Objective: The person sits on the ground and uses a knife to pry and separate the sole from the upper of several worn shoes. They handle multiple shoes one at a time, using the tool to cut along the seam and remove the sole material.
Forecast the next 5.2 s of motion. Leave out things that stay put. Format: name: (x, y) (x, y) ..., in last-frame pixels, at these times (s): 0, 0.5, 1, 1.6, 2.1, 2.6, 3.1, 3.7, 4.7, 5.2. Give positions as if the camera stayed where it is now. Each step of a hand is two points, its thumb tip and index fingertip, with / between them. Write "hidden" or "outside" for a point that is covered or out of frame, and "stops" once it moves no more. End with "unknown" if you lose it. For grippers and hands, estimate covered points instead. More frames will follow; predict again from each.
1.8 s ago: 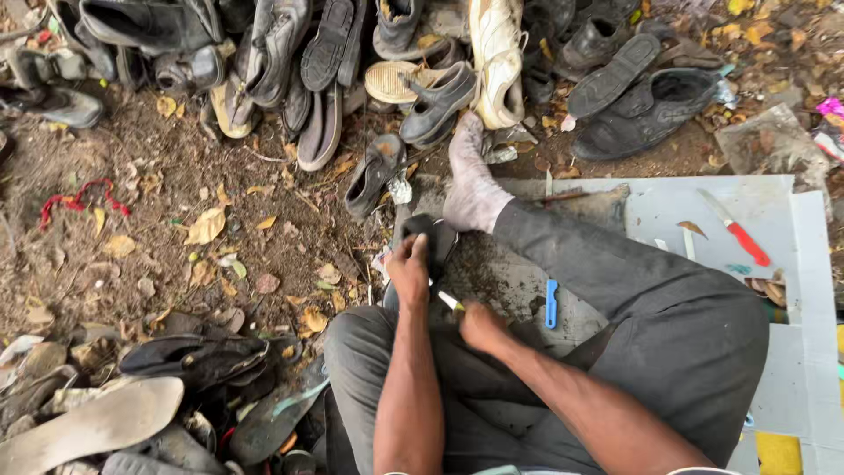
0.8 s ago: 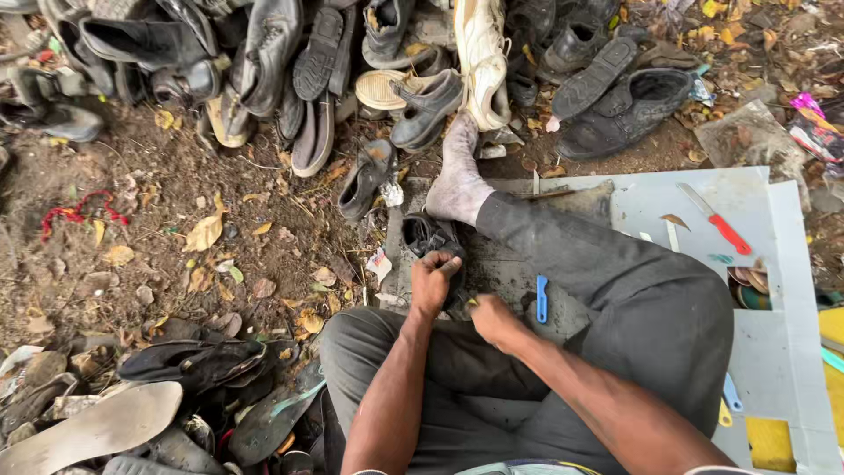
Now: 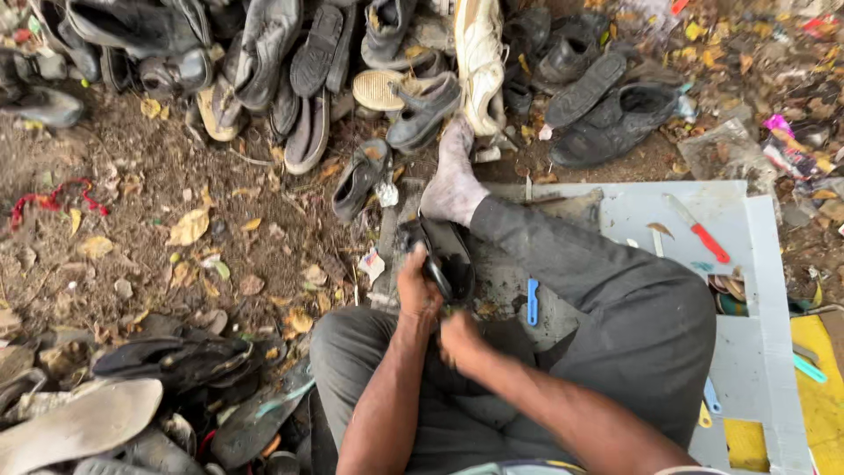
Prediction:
yellow-handled knife: (447, 314) (424, 257) (445, 295) (469, 282) (471, 268) (479, 255) (490, 244) (465, 247) (468, 247) (462, 267)
black shoe with stitched sole: (440, 259) (414, 257) (422, 260) (449, 263) (449, 263) (449, 263) (449, 267) hidden hidden hidden
black leather shoe upper: hidden (397, 250) (402, 260) (348, 263) (385, 250) hidden hidden hidden hidden hidden
grey strap shoe: (425, 112) (425, 112) (425, 112) (425, 112) (425, 112) (425, 112) (425, 112) (425, 112) (399, 221) (406, 233)
left hand: (420, 249)/(423, 252) (421, 271)/(400, 275) (407, 282)/(403, 282) (386, 260)/(366, 258) (381, 268)/(373, 268) (227, 373)/(223, 356) (427, 283)/(436, 290) (316, 171)/(306, 154) (427, 258)/(401, 248) (408, 248)/(406, 249)
right hand: (445, 328)/(439, 333) (438, 265)/(430, 252) (452, 302)/(440, 291) (477, 287)/(467, 273) (479, 276)/(475, 259) (486, 267)/(483, 252) (496, 265)/(492, 247) (471, 260)/(468, 245) (470, 263)/(471, 248) (468, 283)/(469, 267)

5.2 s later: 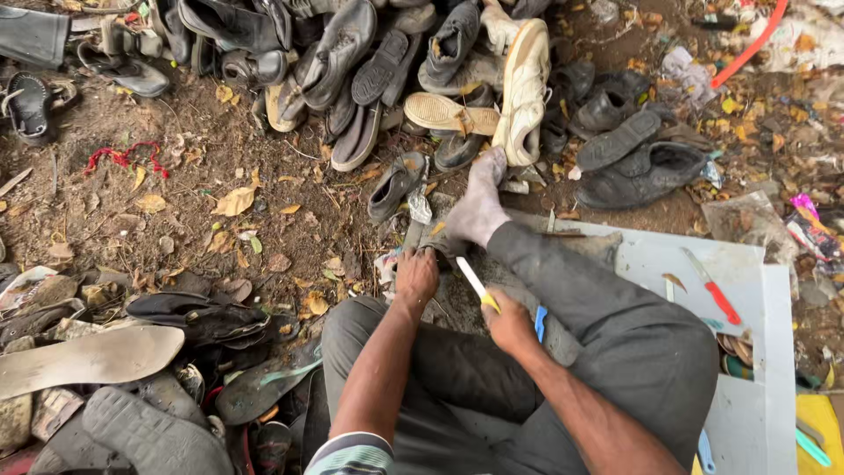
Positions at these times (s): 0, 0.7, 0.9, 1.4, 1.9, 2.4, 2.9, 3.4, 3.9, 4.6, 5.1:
yellow-handled knife: (480, 289) (469, 280) (455, 267) (453, 282) (447, 300) (438, 288) (470, 313) (486, 300) (499, 332) (496, 336) (499, 317)
grey strap shoe: (433, 247) (441, 255) (442, 254) (440, 252) (441, 255) (438, 245) (459, 263) (481, 264) (499, 265) (504, 278) (502, 270)
left hand: (431, 260)/(428, 262) (431, 272)/(438, 270) (429, 273)/(438, 270) (439, 266)/(438, 260) (437, 262)/(438, 255) (433, 256)/(437, 248) (460, 290)/(462, 271) (487, 270)/(478, 267) (500, 271)/(501, 270) (485, 257)/(492, 251) (477, 257)/(485, 266)
right hand: (483, 306)/(486, 290) (478, 298)/(479, 280) (463, 284)/(456, 265) (458, 294)/(456, 277) (449, 301)/(444, 296) (439, 306)/(437, 301) (473, 317)/(469, 298) (490, 324)/(482, 313) (498, 338)/(499, 330) (492, 341)/(492, 334) (494, 328)/(495, 327)

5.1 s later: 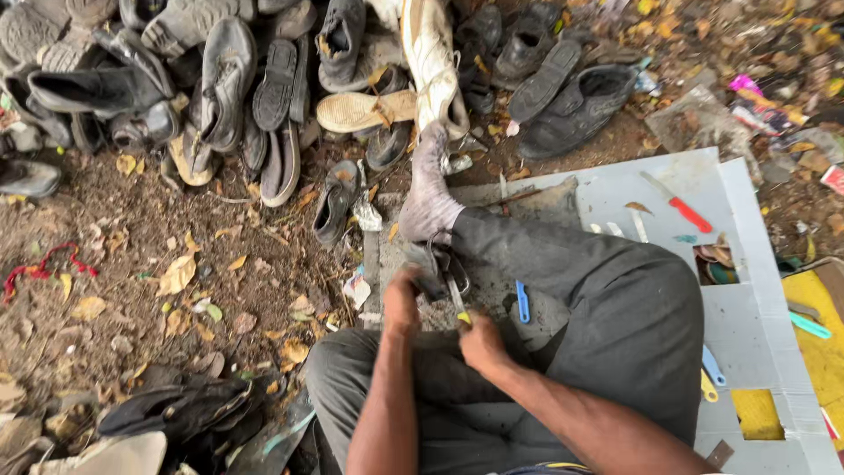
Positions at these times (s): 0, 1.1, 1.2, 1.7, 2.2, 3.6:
yellow-handled knife: (460, 307) (444, 280) (443, 297) (427, 291) (426, 311) (436, 313)
grey strap shoe: (437, 268) (391, 282) (389, 280) (382, 267) (389, 272) (399, 270)
left hand: (413, 261)/(424, 267) (423, 260)/(417, 256) (416, 257)/(410, 253) (394, 251)/(395, 248) (381, 255)/(386, 253) (415, 267)/(412, 260)
right hand: (459, 321)/(460, 318) (448, 292)/(448, 287) (449, 304)/(449, 300) (432, 300)/(428, 286) (439, 323)/(429, 309) (437, 320)/(437, 320)

